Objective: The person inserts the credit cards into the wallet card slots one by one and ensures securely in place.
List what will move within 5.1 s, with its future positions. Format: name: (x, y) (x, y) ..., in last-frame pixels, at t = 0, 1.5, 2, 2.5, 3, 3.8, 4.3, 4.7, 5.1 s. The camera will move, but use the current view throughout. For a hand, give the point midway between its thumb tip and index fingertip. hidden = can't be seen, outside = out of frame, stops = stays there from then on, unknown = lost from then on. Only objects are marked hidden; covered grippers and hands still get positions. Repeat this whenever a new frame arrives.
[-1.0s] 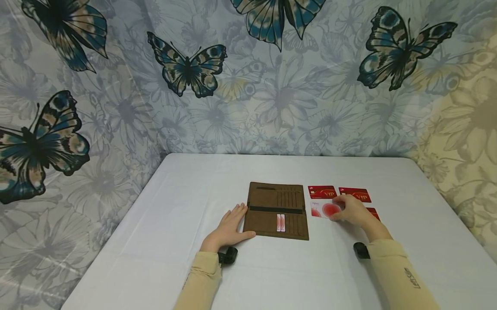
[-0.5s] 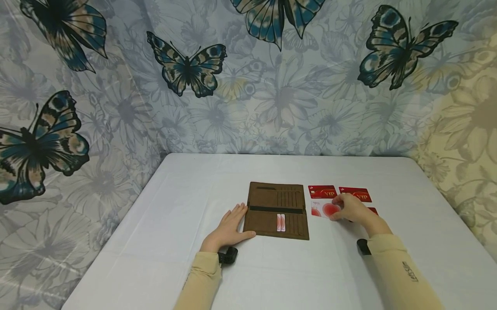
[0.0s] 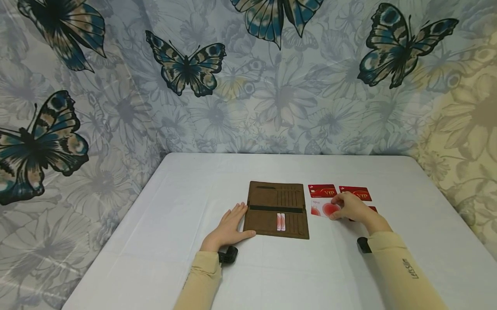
white and pink card: (325, 208) (327, 209) (323, 209) (312, 212) (304, 215) (300, 219) (300, 225) stops
right hand: (338, 210) (342, 208) (337, 206) (327, 209) (317, 211) (315, 215) (313, 220) stops

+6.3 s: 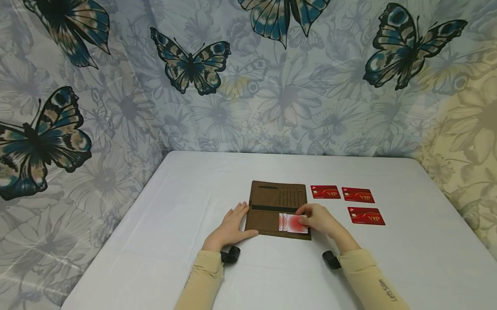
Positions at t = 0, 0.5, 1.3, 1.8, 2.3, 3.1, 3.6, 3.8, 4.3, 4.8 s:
right hand: (304, 219) (300, 218) (298, 218) (301, 220) (306, 227) (303, 230) (301, 230) stops

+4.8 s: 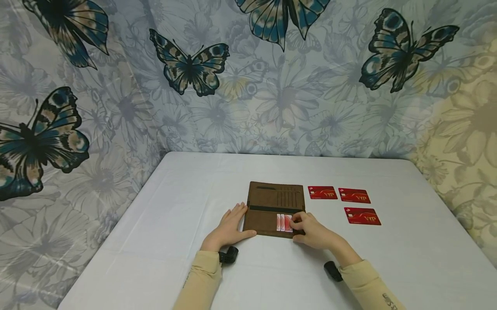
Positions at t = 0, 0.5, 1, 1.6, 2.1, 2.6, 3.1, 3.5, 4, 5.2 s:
right hand: (297, 232) (298, 231) (297, 229) (296, 229) (296, 228) (301, 226) (322, 222) (351, 210) (372, 208) (376, 220)

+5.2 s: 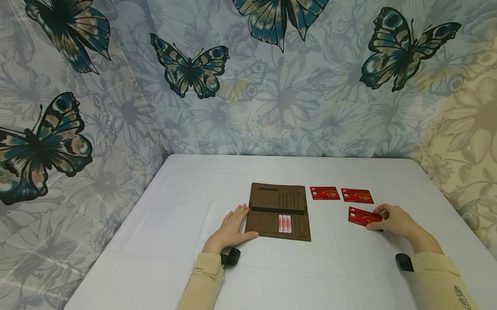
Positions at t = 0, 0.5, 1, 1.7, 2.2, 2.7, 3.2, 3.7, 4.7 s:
red VIP card: (367, 218) (367, 217) (365, 215) (349, 214) (326, 214) (310, 214) (307, 216) (307, 217) (305, 225)
right hand: (379, 220) (379, 218) (377, 212) (366, 210) (342, 210) (324, 212) (320, 213) (321, 214) (319, 221)

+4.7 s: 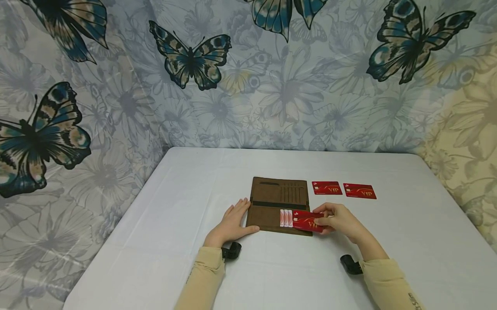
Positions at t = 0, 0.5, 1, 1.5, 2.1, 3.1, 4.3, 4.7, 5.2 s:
right hand: (321, 217) (320, 216) (318, 215) (316, 215) (312, 215) (308, 213) (306, 211) (311, 210) (317, 216)

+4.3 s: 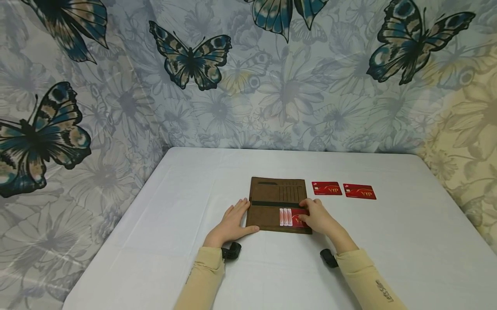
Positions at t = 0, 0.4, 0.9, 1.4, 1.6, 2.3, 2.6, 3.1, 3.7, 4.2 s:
right hand: (306, 211) (311, 211) (317, 216) (316, 224) (316, 226) (315, 228) (314, 228) (312, 228) (310, 229) (307, 229)

